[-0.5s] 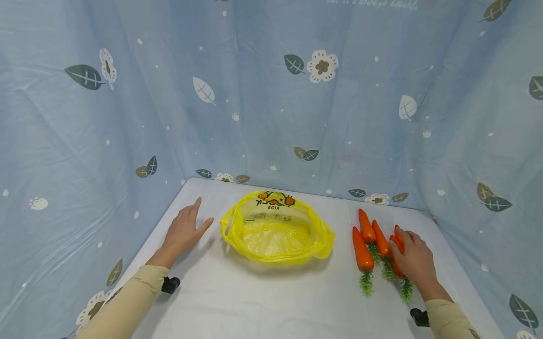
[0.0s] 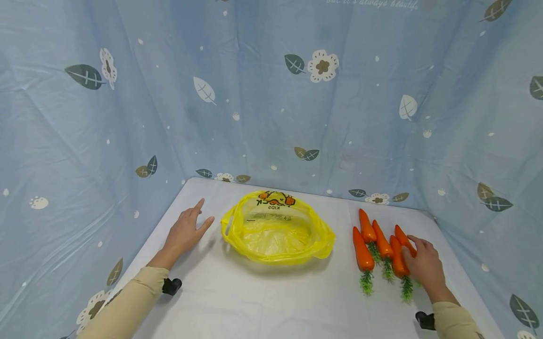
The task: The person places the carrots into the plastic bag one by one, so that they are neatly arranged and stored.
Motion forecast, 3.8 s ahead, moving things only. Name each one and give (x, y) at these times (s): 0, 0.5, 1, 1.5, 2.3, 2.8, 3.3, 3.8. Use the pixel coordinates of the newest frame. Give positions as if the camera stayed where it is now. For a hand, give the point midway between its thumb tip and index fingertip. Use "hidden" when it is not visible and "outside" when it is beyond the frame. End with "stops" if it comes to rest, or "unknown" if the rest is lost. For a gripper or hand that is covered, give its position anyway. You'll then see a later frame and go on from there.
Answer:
left hand: (204, 211) (209, 210) (226, 218) (236, 222) (239, 226) stops
right hand: (408, 246) (413, 251) (412, 254) (411, 257) (412, 257) (414, 253) (413, 251) (412, 248)

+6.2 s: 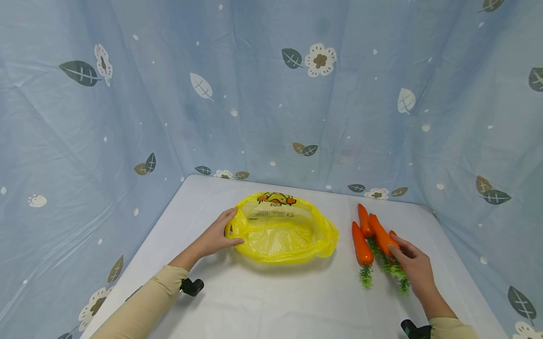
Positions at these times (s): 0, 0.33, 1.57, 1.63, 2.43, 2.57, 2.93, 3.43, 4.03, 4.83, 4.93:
orange carrot with green top: (383, 237) (381, 238) (361, 233) (359, 232) (346, 231) (342, 231) (333, 231) (321, 233) (309, 230) (292, 230) (291, 229)
right hand: (391, 242) (387, 241) (371, 239) (370, 239) (355, 237) (352, 237) (341, 237) (328, 239) (315, 236) (296, 232) (294, 232)

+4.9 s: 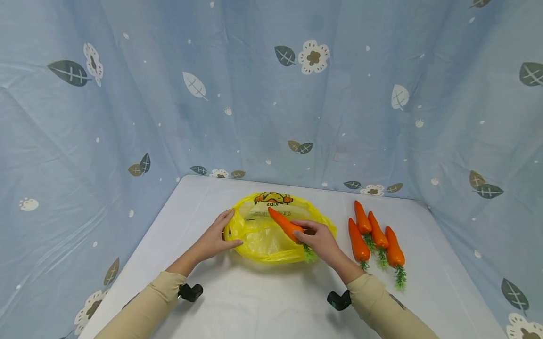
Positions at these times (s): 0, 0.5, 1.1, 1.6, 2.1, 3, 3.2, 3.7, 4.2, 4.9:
orange carrot with green top: (287, 227) (279, 226) (272, 226) (267, 227) (259, 233) (251, 235) stops
right hand: (290, 230) (282, 228) (272, 227) (266, 228) (258, 238) (251, 244) (251, 243) (253, 244) (255, 245) (259, 241)

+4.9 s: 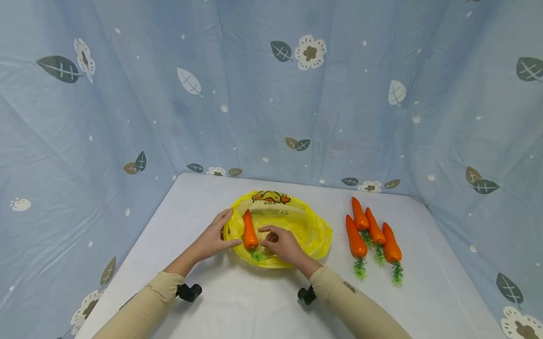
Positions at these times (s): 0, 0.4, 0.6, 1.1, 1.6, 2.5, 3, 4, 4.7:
right hand: (256, 239) (260, 237) (264, 234) (272, 234) (277, 234) (290, 229) (298, 228) (320, 228) (331, 231)

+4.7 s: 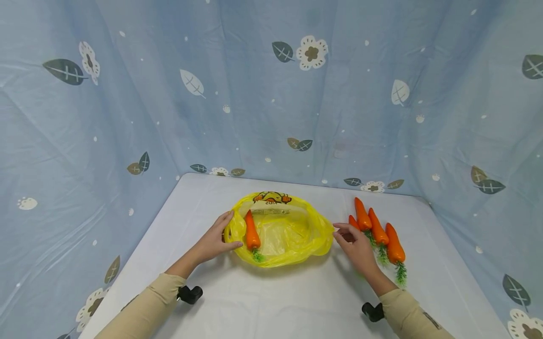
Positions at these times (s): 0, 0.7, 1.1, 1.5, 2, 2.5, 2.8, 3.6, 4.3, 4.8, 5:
orange carrot with green top: (355, 225) (355, 225) (355, 225) (356, 236) (353, 235) (351, 235) (351, 234) (348, 234) (346, 232) stops
right hand: (333, 231) (347, 234) (353, 236) (354, 238) (351, 244) (349, 245) (348, 245) (348, 244) (348, 240) (348, 237) (349, 236)

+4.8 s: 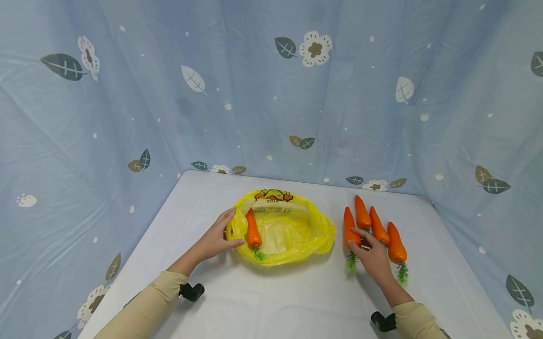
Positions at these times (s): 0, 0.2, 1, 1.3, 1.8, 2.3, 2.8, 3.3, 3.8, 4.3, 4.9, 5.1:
orange carrot with green top: (350, 231) (351, 229) (346, 227) (344, 226) (335, 225) (318, 227) (302, 227) (292, 225) (283, 223) (275, 219) (271, 217) (268, 219)
right hand: (350, 236) (351, 235) (347, 234) (345, 233) (338, 233) (320, 235) (305, 235) (292, 233) (281, 230) (273, 224) (267, 222) (264, 226)

